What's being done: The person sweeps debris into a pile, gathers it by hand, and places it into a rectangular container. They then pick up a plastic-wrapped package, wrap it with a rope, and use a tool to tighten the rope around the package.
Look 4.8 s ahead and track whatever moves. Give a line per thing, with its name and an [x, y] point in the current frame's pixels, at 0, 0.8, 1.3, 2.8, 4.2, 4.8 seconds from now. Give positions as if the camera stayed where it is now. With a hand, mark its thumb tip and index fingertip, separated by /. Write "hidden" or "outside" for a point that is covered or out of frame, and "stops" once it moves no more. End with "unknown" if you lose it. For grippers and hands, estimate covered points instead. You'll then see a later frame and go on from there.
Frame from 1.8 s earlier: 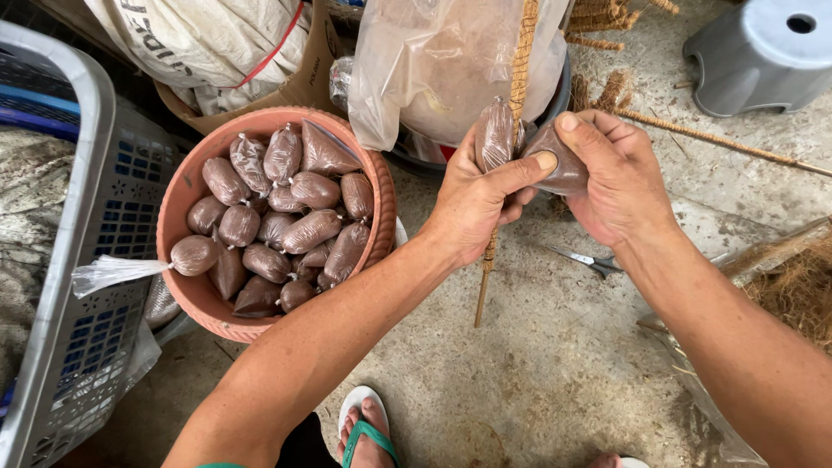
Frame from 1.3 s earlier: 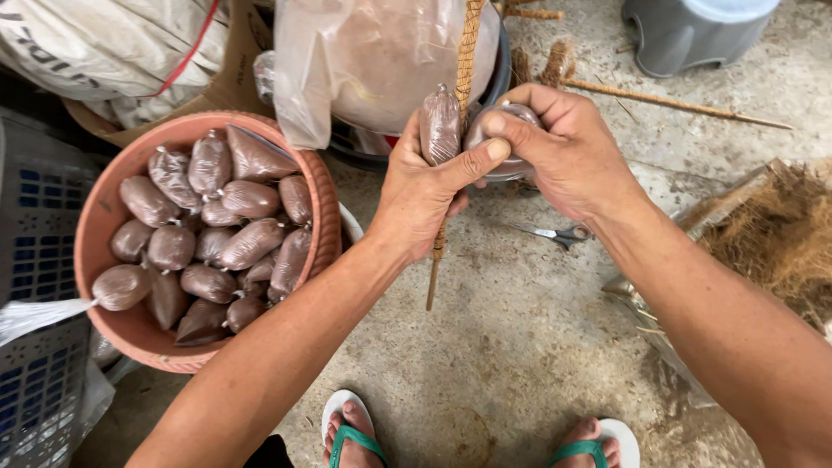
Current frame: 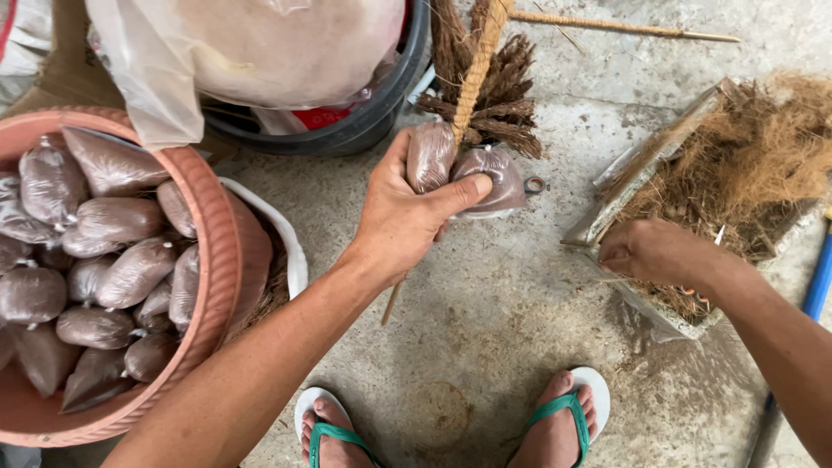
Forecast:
coir-wrapped stick with brown plastic packets: [452, 162] [591, 237] [602, 235] [609, 126] outside outside
left hand: [489, 180]/[458, 148] [613, 258]/[599, 213] [625, 252]/[613, 215] [657, 175]/[651, 72] outside outside
right hand: [604, 272]/[605, 269] [641, 278]/[633, 261] [637, 276]/[629, 262] [727, 160]/[689, 152] unknown

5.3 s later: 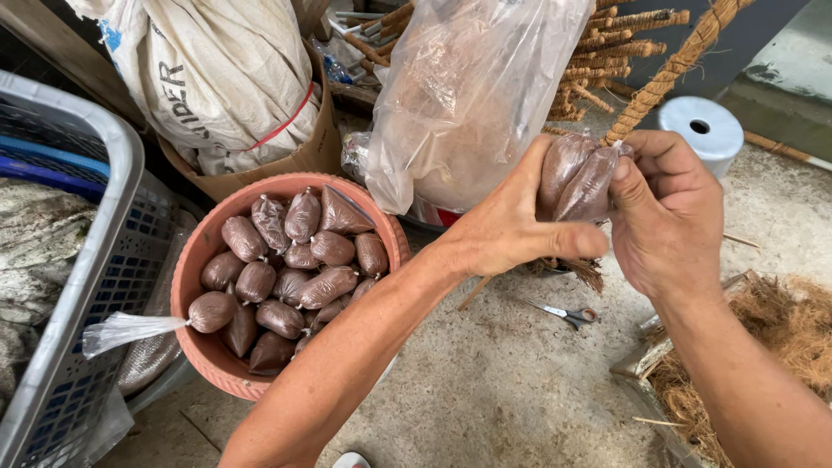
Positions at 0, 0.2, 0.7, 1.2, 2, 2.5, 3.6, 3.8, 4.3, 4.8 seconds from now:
coir-wrapped stick with brown plastic packets: [578, 175] [567, 170] [580, 158] [599, 180] [588, 200] [591, 215] [589, 200] [582, 205] [573, 204] [563, 190]
left hand: [604, 256]/[586, 150] [604, 209]/[575, 163] [609, 201]/[572, 145] [584, 229]/[580, 150] [573, 254]/[553, 136] [576, 267]/[568, 153] [586, 252]/[520, 137] [574, 253]/[518, 141] [573, 246]/[569, 190] [560, 249]/[571, 187]
right hand: [626, 165]/[624, 150] [602, 165]/[618, 158] [621, 170]/[617, 132] [569, 202]/[591, 140] [544, 218]/[566, 167] [539, 236]/[550, 189] [542, 202]/[551, 193] [535, 207]/[544, 205] [533, 209]/[545, 205] [541, 205]/[531, 164]

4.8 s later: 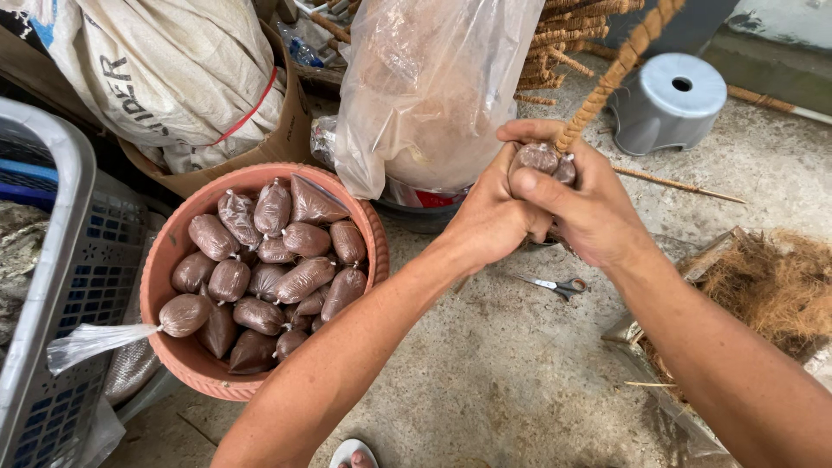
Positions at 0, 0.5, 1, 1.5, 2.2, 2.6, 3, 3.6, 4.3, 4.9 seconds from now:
coir-wrapped stick with brown plastic packets: [543, 162] [570, 187] [570, 194] [571, 193] [548, 172] [556, 181] [565, 183] [584, 169] [567, 159] [537, 164]
left hand: [543, 226]/[554, 159] [561, 257]/[577, 211] [559, 265]/[581, 223] [559, 262]/[570, 230] [554, 237]/[570, 191] [549, 243]/[560, 173] [575, 240]/[573, 163] [589, 209]/[563, 166] [556, 203]/[549, 188] [559, 215]/[552, 161]
right hand: [519, 180]/[508, 136] [528, 173]/[541, 172] [534, 183]/[558, 193] [545, 188]/[557, 198] [549, 151]/[520, 123] [514, 202]/[508, 169] [535, 190]/[518, 169] [559, 164]/[552, 155] [535, 159]/[531, 147] [503, 159]/[494, 144]

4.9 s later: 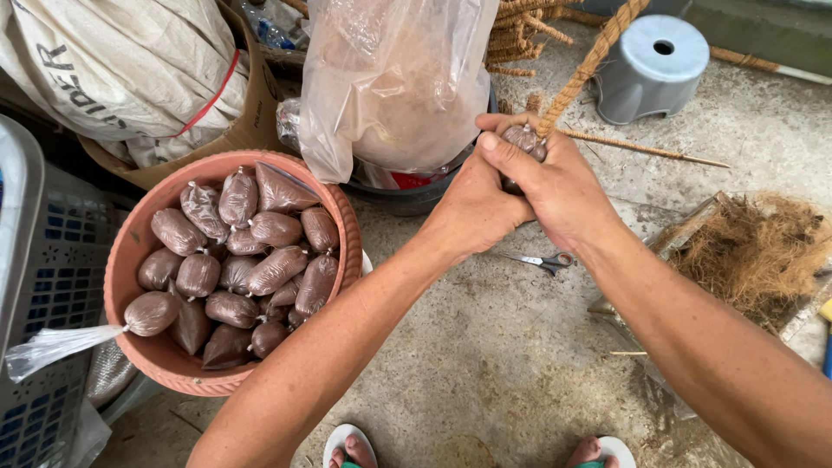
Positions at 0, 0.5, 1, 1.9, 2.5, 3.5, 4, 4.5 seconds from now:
coir-wrapped stick with brown plastic packets: [525, 147] [517, 151] [512, 158] [561, 220] [558, 215] [543, 193] [540, 175] [494, 129]
left hand: [549, 200]/[541, 143] [534, 197]/[534, 156] [525, 205]/[518, 197] [591, 273]/[583, 248] [590, 252]/[589, 231] [571, 231]/[563, 191] [561, 223]/[558, 163] [522, 163]/[510, 138]
right hand: [489, 143]/[480, 129] [490, 150]/[478, 148] [505, 156]/[483, 144] [562, 107]/[542, 160] [555, 89]/[538, 154] [510, 155]/[518, 156] [526, 113]/[521, 135] [570, 174]/[574, 166]

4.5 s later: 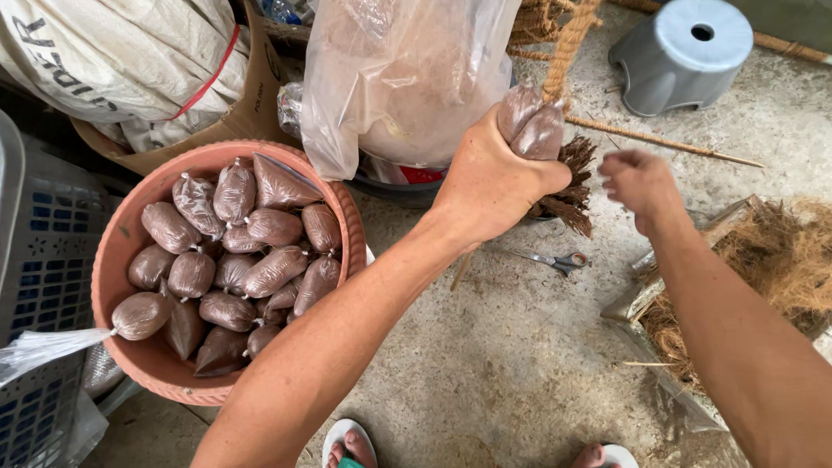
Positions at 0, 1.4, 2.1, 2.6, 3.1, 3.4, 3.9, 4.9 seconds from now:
coir-wrapped stick with brown plastic packets: [530, 127] [516, 116] [522, 103] [523, 70] [462, 108] [413, 136] [431, 119] [460, 106]
small black pot of bark pieces: [567, 189] [553, 170] [620, 173] [630, 168] stops
left hand: [560, 169]/[548, 138] [553, 160]/[543, 128] [555, 152]/[544, 136] [557, 128]/[548, 111] [505, 157]/[490, 118] [455, 176]/[447, 144] [470, 163]/[453, 143] [496, 152]/[484, 126]
right hand: [600, 169]/[604, 160] [544, 200]/[548, 191] [616, 206]/[615, 201] [660, 157]/[719, 134] [493, 197]/[493, 175] [489, 199]/[489, 168] [522, 190]/[523, 180] [516, 274]/[504, 246]

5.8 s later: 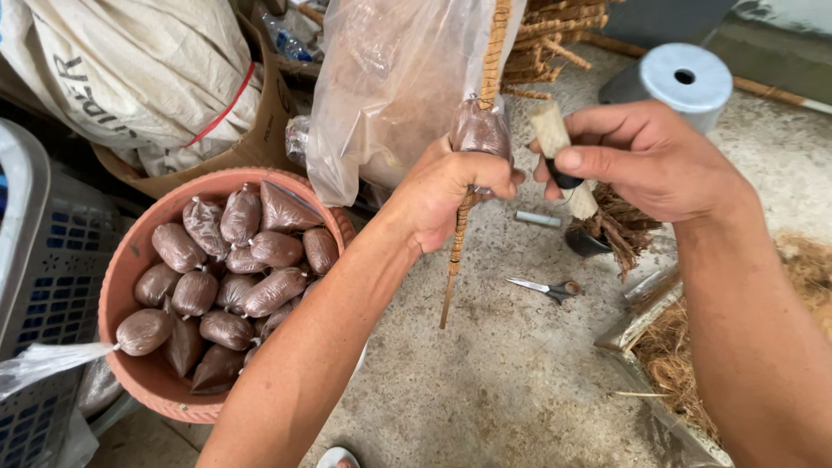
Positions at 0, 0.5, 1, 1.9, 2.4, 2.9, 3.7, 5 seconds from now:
coir-wrapped stick with brown plastic packets: [480, 135] [553, 155] [537, 184] [500, 177] [502, 180] [540, 206] [610, 337] [554, 177]
tube spool of black thread: [563, 162] [647, 103] [672, 75] [775, 57] [811, 51] [662, 250] [741, 224] [615, 279]
left hand: [506, 185]/[518, 164] [569, 212]/[611, 164] [550, 240]/[547, 229] [519, 232]/[511, 209] [516, 229]/[510, 206] [537, 250]/[546, 212] [573, 317]/[589, 306] [569, 225]/[563, 204]
right hand: [566, 159]/[538, 154] [657, 102]/[636, 84] [692, 66]/[676, 61] unknown

